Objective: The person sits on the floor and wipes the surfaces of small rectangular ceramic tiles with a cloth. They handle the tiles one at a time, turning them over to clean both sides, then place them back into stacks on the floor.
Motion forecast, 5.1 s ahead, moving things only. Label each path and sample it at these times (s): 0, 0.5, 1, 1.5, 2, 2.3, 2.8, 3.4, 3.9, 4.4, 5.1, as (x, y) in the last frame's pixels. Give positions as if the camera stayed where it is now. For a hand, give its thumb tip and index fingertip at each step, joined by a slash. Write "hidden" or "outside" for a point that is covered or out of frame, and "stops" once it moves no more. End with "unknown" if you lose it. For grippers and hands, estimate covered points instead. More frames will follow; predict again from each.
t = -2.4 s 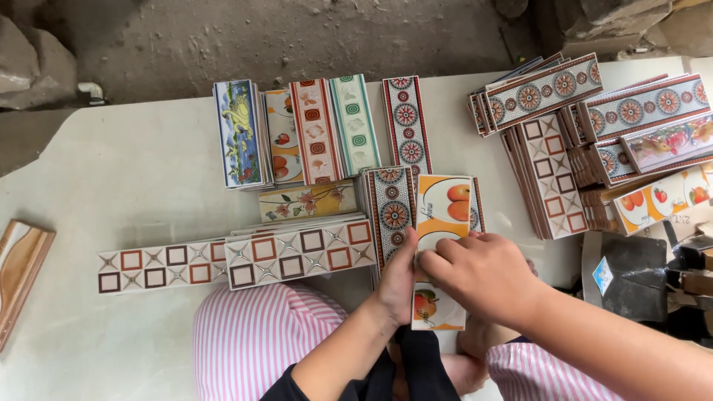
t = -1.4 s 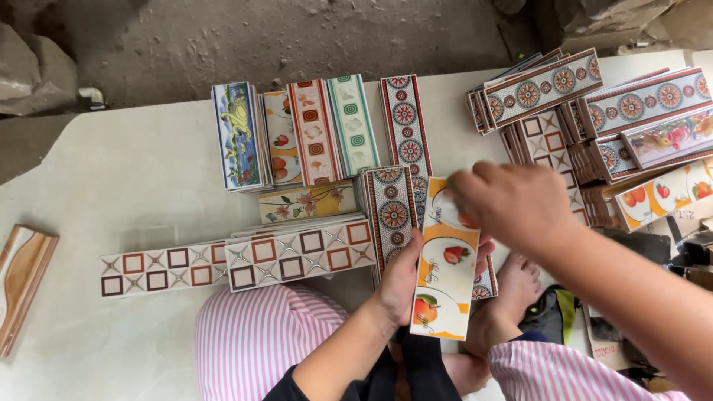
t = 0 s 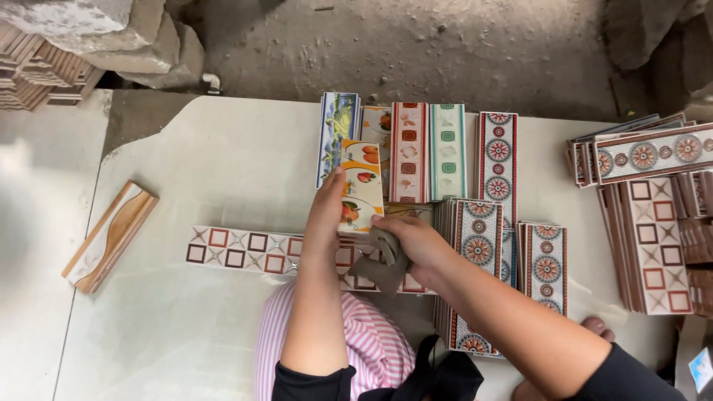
orange and white fruit-pattern tile: (361, 187) (371, 183) (372, 156) (372, 151) stops
grey wiping cloth: (381, 263) (385, 246) (374, 237) (371, 231) (369, 223) (364, 219) (432, 185) (415, 198) (410, 199) (415, 202) (409, 201)
left hand: (347, 161)/(344, 162) (353, 163)/(349, 167) (372, 173)/(354, 167) (373, 176)/(360, 162) (370, 171)/(366, 160) (351, 165)/(347, 154) (405, 162)/(389, 149) (403, 169)/(384, 143) (405, 170)/(379, 158) (414, 156)/(392, 148) (357, 170)/(342, 129)
right hand: (371, 218)/(371, 221) (376, 194)/(382, 203) (374, 180)/(379, 192) (377, 181)/(368, 190) (379, 185)/(369, 192) (373, 184)/(371, 195) (421, 163)/(453, 157) (406, 187)/(422, 183) (405, 191)/(430, 177) (404, 179)/(429, 158) (398, 187)/(428, 164)

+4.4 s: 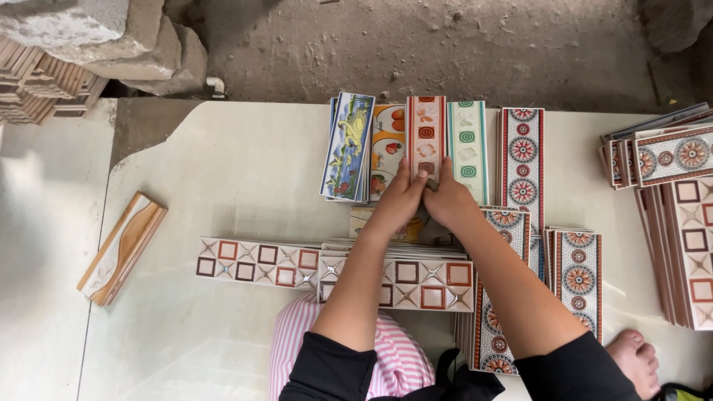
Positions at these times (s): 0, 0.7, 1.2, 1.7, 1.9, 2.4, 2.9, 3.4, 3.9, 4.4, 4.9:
orange and white fruit-pattern tile: hidden hidden outside outside outside outside (560, 311) (537, 311) (539, 300) (542, 309) (527, 304)
grey wiping cloth: (432, 212) (426, 212) (601, 282) outside outside outside outside (597, 269) (596, 295) (590, 323) (607, 359)
left hand: (431, 165)/(407, 153) (369, 178)/(352, 135) (478, 231)/(464, 177) (681, 396)/(691, 351) outside/(704, 361) (670, 383)/(672, 354) (591, 322)/(613, 332) (536, 314)/(572, 316) (524, 316)/(575, 319) (525, 316)/(568, 319) (519, 315)/(557, 318)
right hand: (421, 188)/(447, 162) (414, 197)/(446, 170) (575, 247)/(570, 209) outside outside outside outside (602, 313)/(596, 272) (582, 316)/(607, 290) (607, 340)/(621, 339) (588, 396)/(584, 399)

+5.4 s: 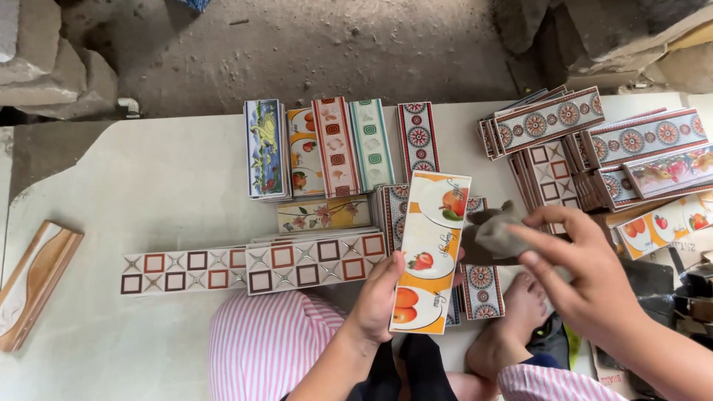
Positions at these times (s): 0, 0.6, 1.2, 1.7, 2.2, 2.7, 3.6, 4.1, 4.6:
orange and white fruit-pattern tile: (430, 253) (451, 277) (457, 285) (456, 285) (455, 288) (445, 282) (446, 275) (449, 287) (453, 292)
grey wiping cloth: (494, 232) (485, 248) (486, 251) (490, 254) (494, 257) (498, 260) (534, 192) (470, 243) (486, 230)
left hand: (400, 254)/(437, 250) (416, 272)/(453, 280) (425, 278)/(478, 287) (423, 281)/(459, 284) (428, 283)/(475, 294) (406, 280)/(467, 280) (417, 273)/(468, 278) (426, 291)/(445, 287) (423, 288)/(483, 296)
right hand: (528, 255)/(508, 228) (485, 260)/(500, 250) (483, 252)/(521, 266) (456, 321)/(492, 296) (478, 254)/(510, 269) (518, 271)/(465, 266) (543, 258)/(525, 221) (468, 285)/(469, 265) (483, 265)/(471, 268)

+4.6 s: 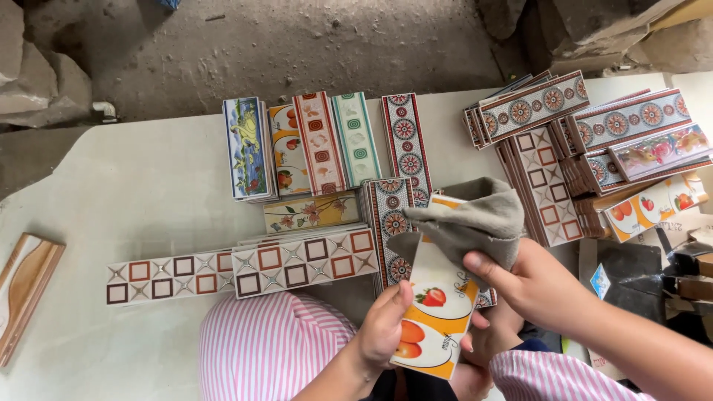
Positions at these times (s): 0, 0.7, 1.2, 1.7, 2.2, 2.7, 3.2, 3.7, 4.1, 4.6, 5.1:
orange and white fruit-pattern tile: (438, 287) (440, 284) (434, 279) (438, 290) (431, 272) (426, 275) (413, 273) (423, 264) (427, 266) (428, 265) (441, 283)
grey wiping cloth: (470, 223) (470, 230) (482, 210) (473, 203) (439, 214) (438, 211) (434, 233) (447, 222) (454, 240) (463, 266) (453, 251)
left hand: (407, 285)/(469, 289) (410, 277)/(468, 289) (394, 270)/(463, 281) (384, 260)/(463, 269) (364, 268)/(419, 282) (357, 282)/(424, 250) (362, 278)/(419, 259) (389, 264)/(420, 291) (392, 262)/(436, 262) (395, 261)/(442, 259) (396, 274)/(482, 299)
right hand: (468, 258)/(457, 261) (467, 262)/(485, 280) (474, 257)/(529, 137) (438, 273)/(412, 227) (415, 324)/(398, 311) (403, 284)/(408, 291) (409, 315)/(414, 325) (413, 285)/(417, 293) (410, 257)/(411, 265) (426, 353)/(427, 354) (406, 273)/(437, 190)

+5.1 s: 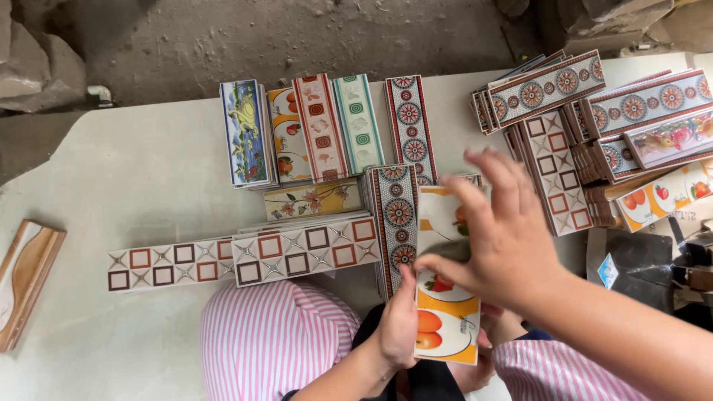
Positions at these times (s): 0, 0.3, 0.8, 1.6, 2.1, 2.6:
orange and white fruit-pattern tile: (448, 274) (456, 277) (462, 279) (464, 280) (419, 244) (384, 236)
grey wiping cloth: (462, 243) (476, 230) (495, 209) (530, 230) (429, 282) (422, 303)
left hand: (402, 264)/(490, 292) (422, 271)/(486, 295) (433, 277)/(488, 288) (438, 271)/(486, 286) (394, 244)/(436, 229) (361, 256)/(400, 215)
right hand: (412, 264)/(447, 178) (432, 247)/(476, 196) (462, 200)/(495, 217) (532, 178)/(507, 165) (430, 300)/(427, 257) (412, 311)/(415, 259)

